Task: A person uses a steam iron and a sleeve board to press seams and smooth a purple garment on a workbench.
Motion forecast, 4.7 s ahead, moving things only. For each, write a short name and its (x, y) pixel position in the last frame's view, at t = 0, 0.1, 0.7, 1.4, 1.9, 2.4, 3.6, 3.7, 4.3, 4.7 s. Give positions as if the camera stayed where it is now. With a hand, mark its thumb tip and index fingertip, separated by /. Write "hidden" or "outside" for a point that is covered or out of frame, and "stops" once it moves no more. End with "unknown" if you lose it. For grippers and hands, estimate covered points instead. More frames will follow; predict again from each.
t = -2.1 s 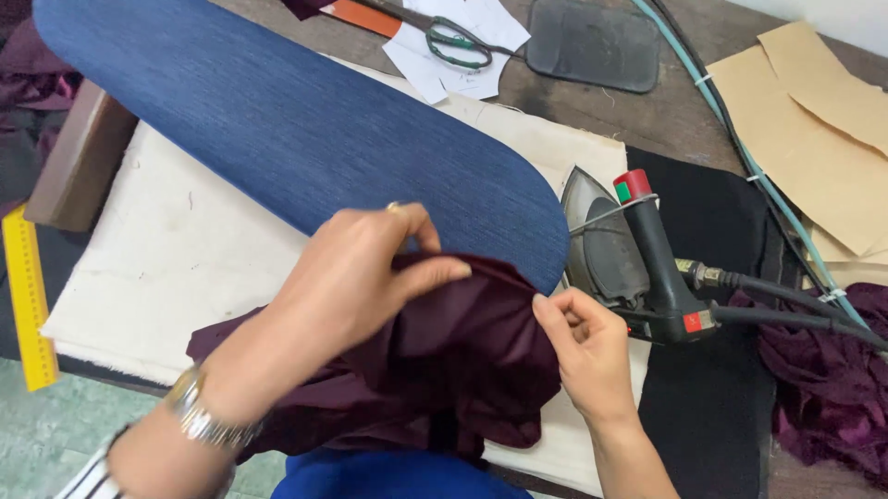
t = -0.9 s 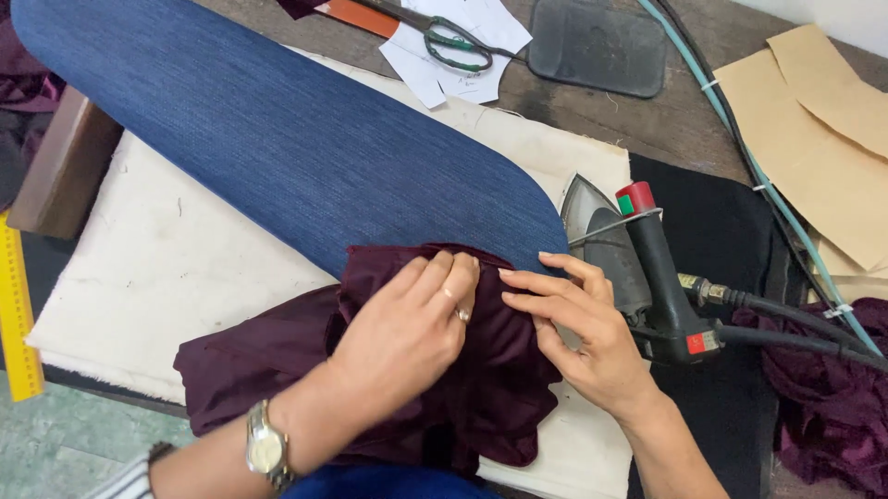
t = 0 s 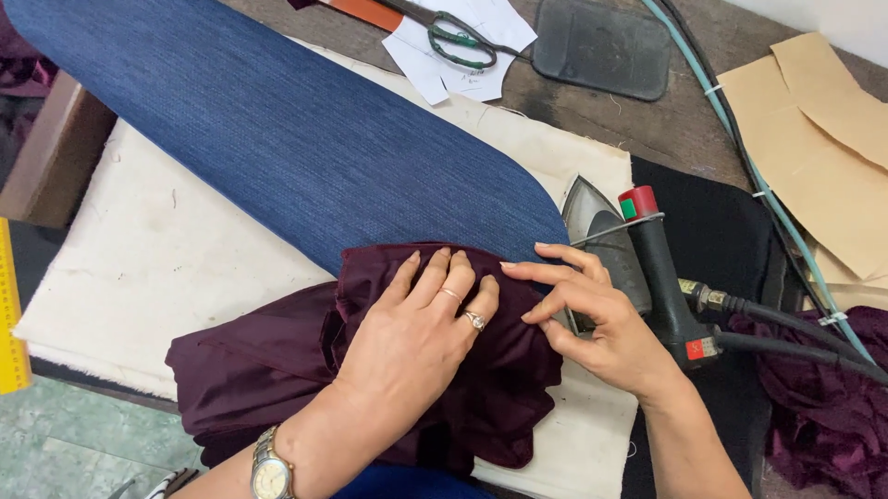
left hand: (465, 317)/(488, 278) (469, 316)/(491, 275) (471, 316)/(494, 267) (470, 319)/(500, 272) (459, 308)/(480, 255) (466, 314)/(502, 266) (462, 301)/(483, 249) stops
right hand: (546, 324)/(532, 332) (546, 326)/(534, 334) (540, 321)/(526, 322) (588, 313)/(577, 315) (564, 321)/(564, 333) (552, 326)/(556, 346) (554, 329)/(550, 326) (563, 328)/(552, 320) (556, 315)/(528, 289) (668, 259)/(678, 237)

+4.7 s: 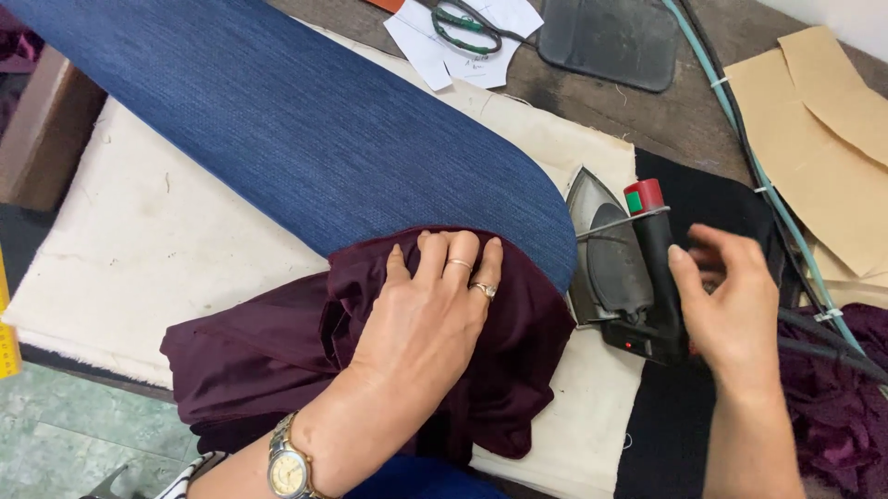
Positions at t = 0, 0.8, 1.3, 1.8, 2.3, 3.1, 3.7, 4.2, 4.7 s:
purple garment: (416, 360) (415, 363) (406, 359) (403, 361) (401, 371) (388, 364) (371, 384) (390, 379) (392, 380)
steam iron: (631, 270) (691, 278) (648, 310) (615, 263) (668, 294) (622, 245) (632, 252) stops
left hand: (464, 294)/(492, 238) (461, 288)/(492, 239) (456, 281)/(485, 236) (431, 267)/(440, 247) (430, 265)/(442, 238) (434, 230)/(422, 210) (457, 276)/(445, 267) (425, 303)/(418, 298) (401, 316)/(394, 312)
right hand: (676, 253)/(687, 230) (718, 237)/(746, 293) (679, 332)/(686, 322) (633, 285)/(654, 273) (701, 256)/(765, 305) (620, 192)/(643, 201) (496, 288)/(487, 287) (548, 315)/(534, 307) (557, 305)/(547, 297)

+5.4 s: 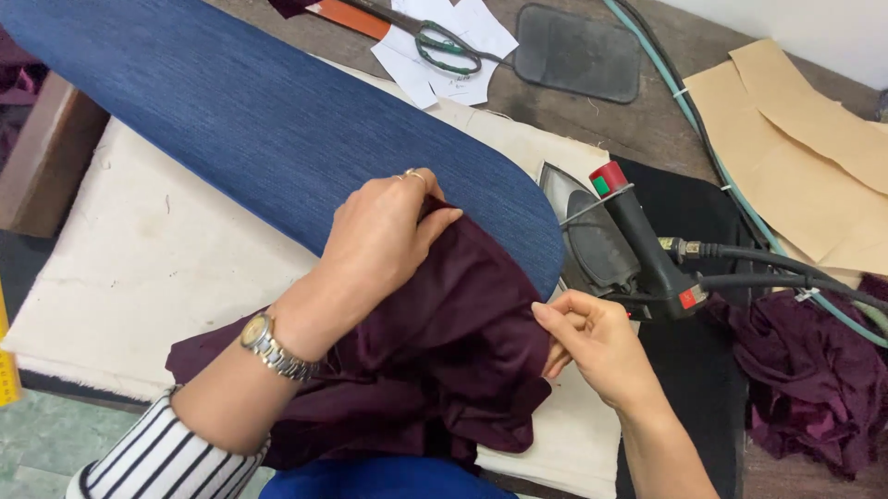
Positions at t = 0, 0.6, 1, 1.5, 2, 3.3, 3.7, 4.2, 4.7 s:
purple garment: (416, 353) (415, 351) (416, 365) (415, 374) (414, 375) (407, 371) (405, 367) (398, 369) (396, 366)
steam iron: (617, 243) (617, 243) (617, 243) (617, 243) (617, 243) (611, 251) (618, 262) (654, 339) (631, 332)
left hand: (456, 213)/(431, 211) (431, 213)/(442, 219) (450, 247)/(447, 246) (460, 292)/(481, 246) (460, 293)/(474, 247) (463, 306)/(490, 257) (485, 300)/(489, 254) (464, 294)/(486, 253) (460, 287)/(484, 252)
right hand: (536, 309)/(539, 335) (538, 312)/(527, 281) (533, 308)/(509, 279) (530, 307)/(507, 277) (529, 309)/(508, 279) (614, 214)/(613, 222) (614, 216)/(632, 255) (700, 364)/(693, 334) (661, 366)/(669, 357)

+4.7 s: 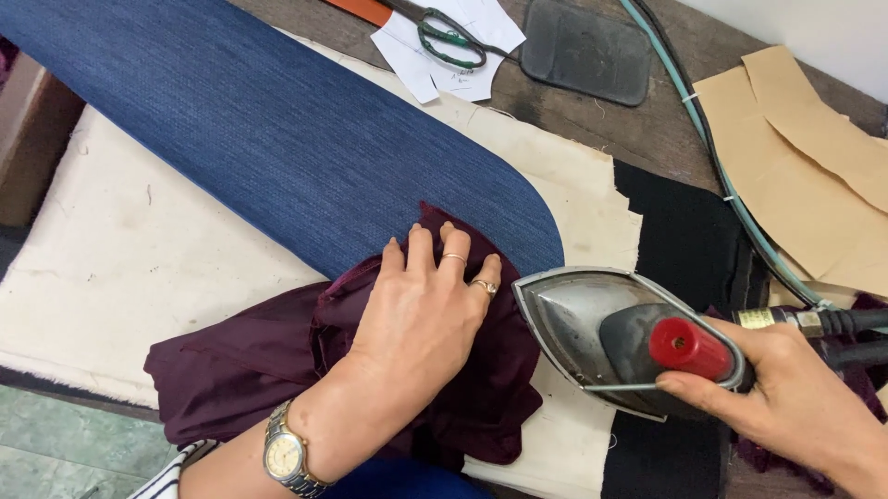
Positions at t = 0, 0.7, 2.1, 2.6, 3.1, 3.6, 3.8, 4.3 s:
purple garment: (395, 371) (396, 372) (382, 359) (375, 374) (331, 362) (228, 327) (252, 331) (267, 346)
steam iron: (635, 344) (611, 278) (636, 210) (620, 189) stops
blue sleeve board: (271, 134) (271, 134) (271, 134) (271, 134) (271, 134) (271, 134) (271, 134) (252, 122)
left hand: (465, 293)/(490, 256) (433, 277)/(449, 231) (421, 255)/(416, 241) (442, 273)/(422, 235) (290, 229)/(291, 215) outside (82, 199)/(92, 183) (157, 104)/(207, 123)
right hand: (664, 380)/(672, 370) (631, 318)/(661, 301) (637, 157)/(652, 180) (638, 185)/(640, 178) (435, 362)/(426, 373) (425, 363)/(416, 376) (416, 346)/(398, 345) (512, 285)/(513, 276)

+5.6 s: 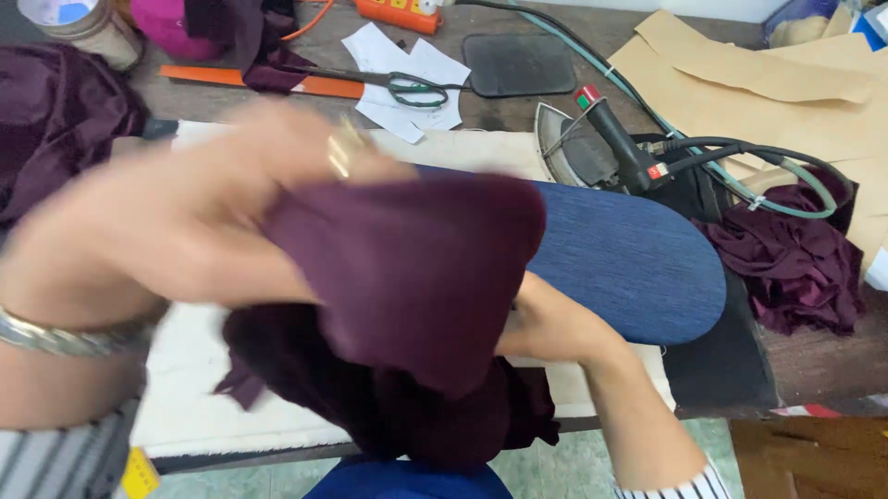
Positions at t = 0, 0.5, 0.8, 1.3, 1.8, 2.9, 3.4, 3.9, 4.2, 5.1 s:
purple garment: (402, 312) (290, 251) (433, 234) (406, 280) (421, 280) (377, 296) (368, 292) (453, 285) (464, 335) (551, 314)
right hand: (470, 351)/(460, 283) (557, 348)/(578, 350) (777, 249)/(785, 234) (589, 306)/(589, 303) (631, 312)/(644, 317) (622, 363)/(620, 356) (494, 376)/(511, 369) (723, 287)/(707, 264) (648, 296)/(647, 300) (729, 177)/(734, 177)

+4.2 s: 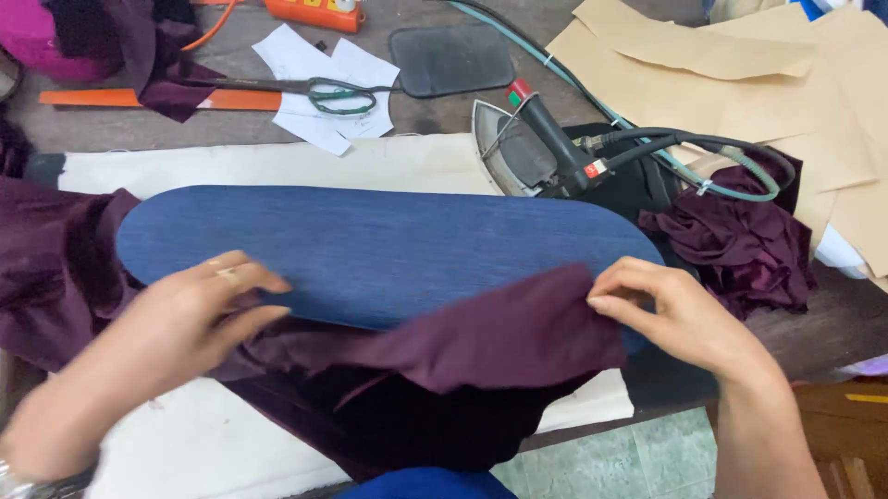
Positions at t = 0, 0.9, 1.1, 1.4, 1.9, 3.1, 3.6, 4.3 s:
purple garment: (402, 367) (496, 335) (488, 337) (478, 333) (453, 295) (440, 288) (438, 294) (413, 291)
left hand: (282, 318)/(286, 297) (479, 360)/(492, 297) (429, 362)/(462, 319) (403, 303)/(408, 294) (377, 186)/(370, 180) (367, 181)/(382, 186) (400, 191)/(385, 175) (492, 329)/(499, 278)
right hand: (592, 310)/(592, 312) (668, 173)/(673, 173) (638, 199)/(636, 198) (618, 299)/(590, 247) (621, 220)/(615, 220) (571, 339)/(540, 301) (563, 301)/(542, 284) (533, 256)/(541, 210)

